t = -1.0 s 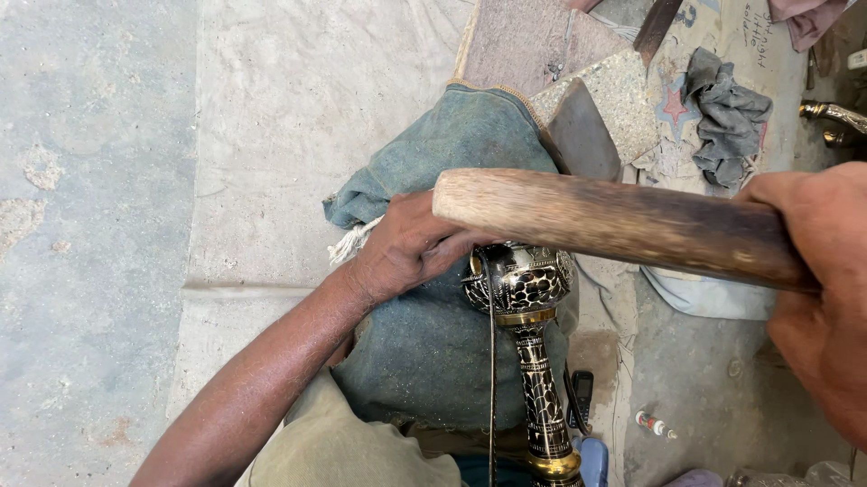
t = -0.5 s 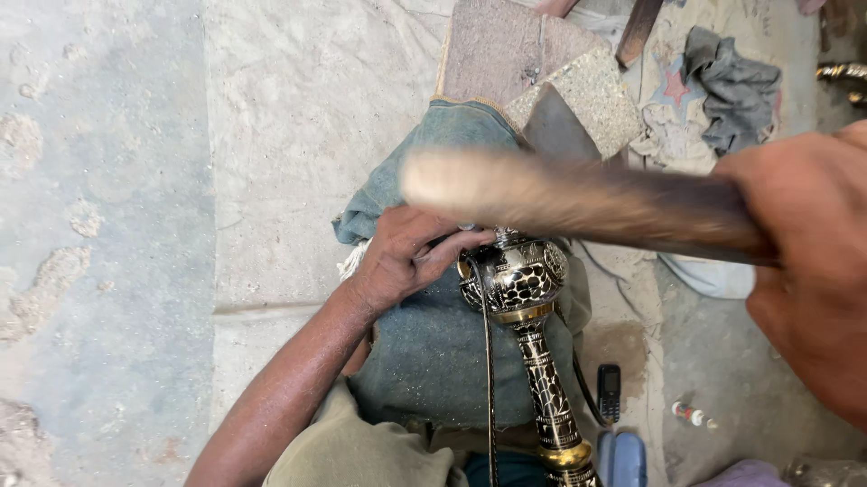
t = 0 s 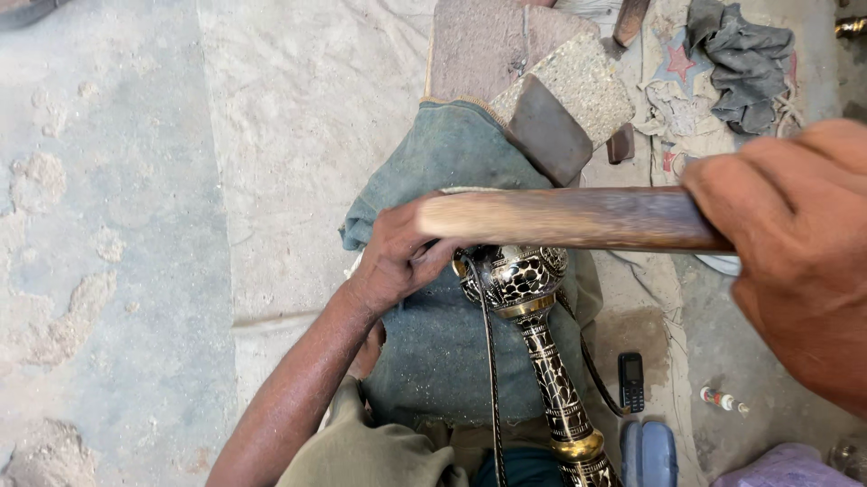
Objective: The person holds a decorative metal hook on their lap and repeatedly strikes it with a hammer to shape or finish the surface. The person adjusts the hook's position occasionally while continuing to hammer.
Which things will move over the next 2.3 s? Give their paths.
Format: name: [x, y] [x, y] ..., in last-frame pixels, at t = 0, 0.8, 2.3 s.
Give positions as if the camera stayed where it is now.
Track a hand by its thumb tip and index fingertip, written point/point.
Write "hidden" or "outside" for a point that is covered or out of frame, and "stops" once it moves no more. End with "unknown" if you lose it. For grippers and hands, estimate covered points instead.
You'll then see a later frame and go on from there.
wooden mallet stick: [583, 219] [639, 181] [614, 221]
left hand: [466, 236]/[465, 218] [472, 239]/[482, 225] [479, 234]/[490, 212]
right hand: [742, 225]/[699, 170] [727, 232]/[737, 188] [772, 240]/[750, 206]

